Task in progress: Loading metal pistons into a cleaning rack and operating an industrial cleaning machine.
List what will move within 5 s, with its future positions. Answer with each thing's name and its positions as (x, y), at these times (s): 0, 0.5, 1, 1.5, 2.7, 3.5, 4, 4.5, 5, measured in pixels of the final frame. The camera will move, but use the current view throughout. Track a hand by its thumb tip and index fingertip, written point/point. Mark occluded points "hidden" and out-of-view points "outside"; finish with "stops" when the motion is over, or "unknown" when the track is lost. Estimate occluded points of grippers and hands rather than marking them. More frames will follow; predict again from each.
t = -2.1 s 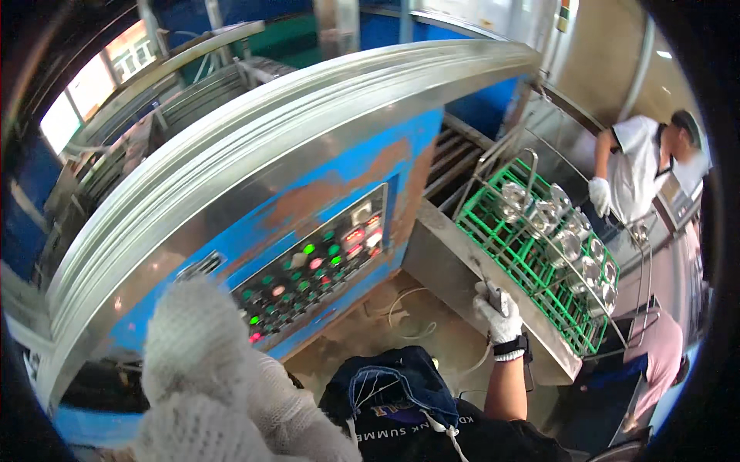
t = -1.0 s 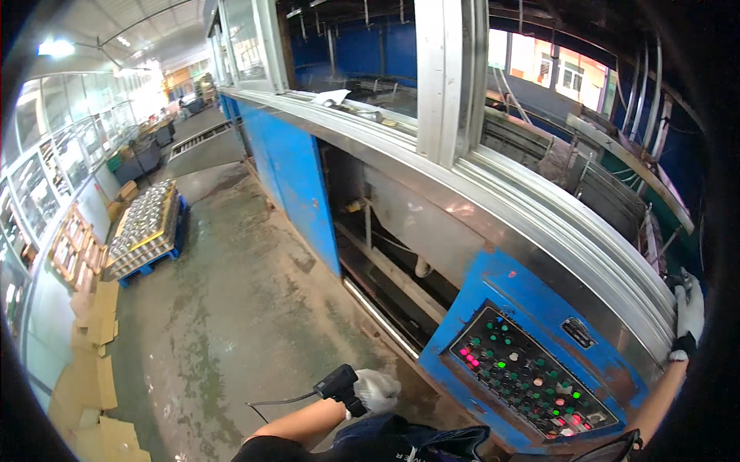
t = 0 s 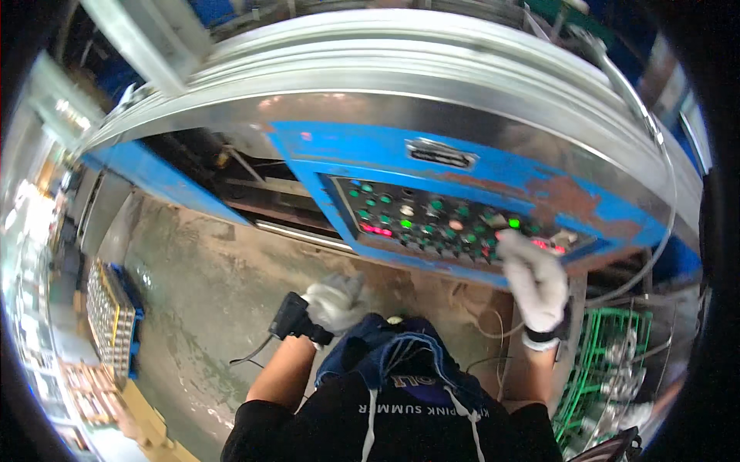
left hand: (361, 306)/(359, 280) (381, 260)/(383, 240) (398, 221)/(392, 220) (404, 219)/(398, 223) (404, 218)/(402, 217) (410, 217)/(406, 215) (409, 215)/(407, 209) (398, 217)/(402, 209) (395, 225)/(401, 215)
right hand: (512, 264)/(514, 242) (454, 271)/(450, 253) (432, 213)/(423, 226) (464, 223)/(435, 216) (399, 214)/(395, 210) (402, 215)/(397, 210) (398, 215)/(395, 210) (391, 219)/(389, 211) (388, 216)/(387, 212)

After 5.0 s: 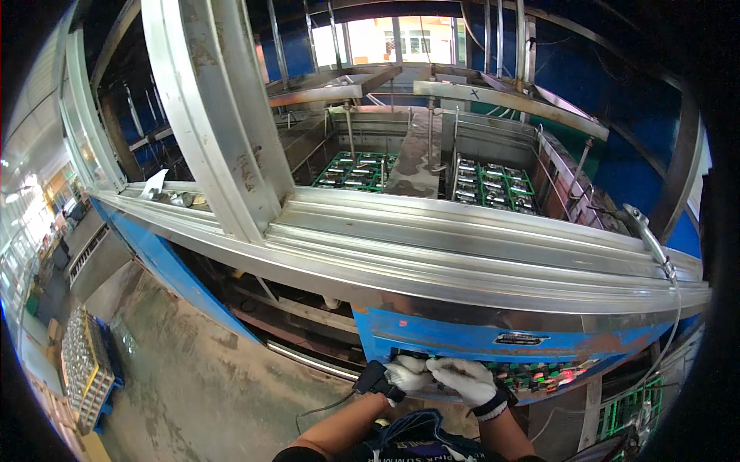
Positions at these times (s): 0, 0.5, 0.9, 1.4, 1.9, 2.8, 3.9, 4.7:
left hand: (434, 372)/(438, 362) (428, 367)/(433, 360) (430, 372)/(433, 362) (434, 356)/(427, 357) (439, 357)/(436, 354) (451, 361)/(452, 354) (429, 348)/(429, 345) (431, 346)/(431, 345)
right hand: (438, 372)/(434, 367) (428, 368)/(427, 363) (426, 361)/(427, 351) (431, 362)/(436, 353) (495, 392)/(486, 380) (618, 229)/(611, 222) (584, 227)/(589, 221) (585, 228)/(589, 221)

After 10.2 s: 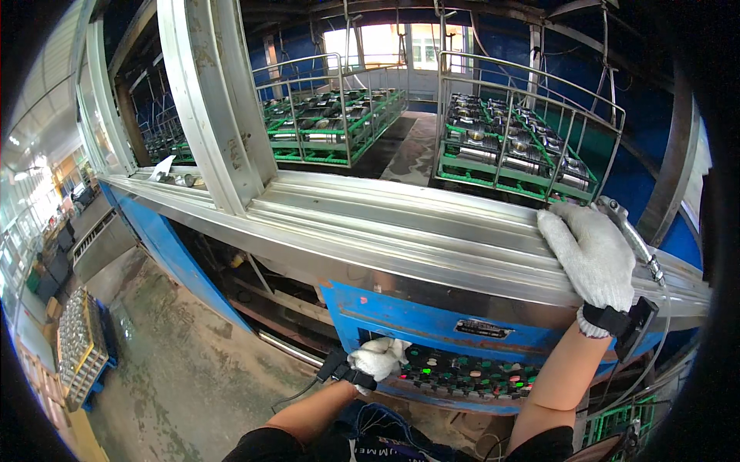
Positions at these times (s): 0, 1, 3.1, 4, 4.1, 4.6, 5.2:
left hand: (400, 340)/(406, 344) (397, 333)/(421, 358) (398, 335)/(418, 347) (407, 343)/(416, 334) (405, 341)/(417, 336) (407, 339)/(421, 353) (409, 360)/(416, 358)

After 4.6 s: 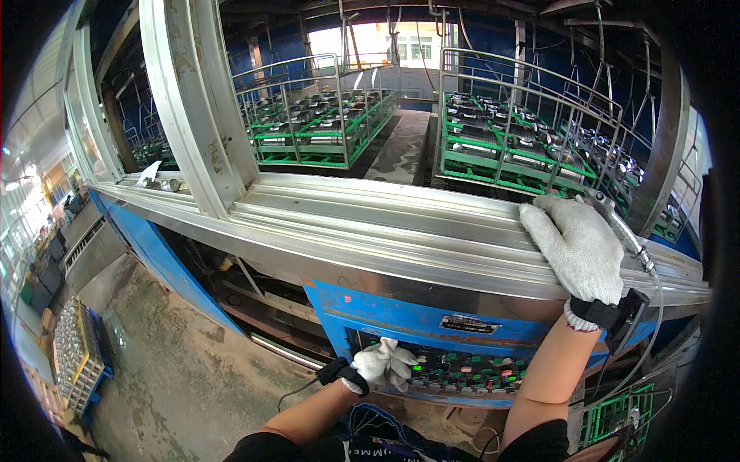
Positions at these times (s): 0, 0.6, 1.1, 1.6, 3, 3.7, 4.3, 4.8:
left hand: (394, 337)/(409, 350) (397, 357)/(404, 355) (396, 355)/(405, 356) (400, 356)/(406, 356) (396, 355)/(405, 354) (384, 344)/(403, 347) (385, 338)/(392, 341) (387, 337)/(394, 339)

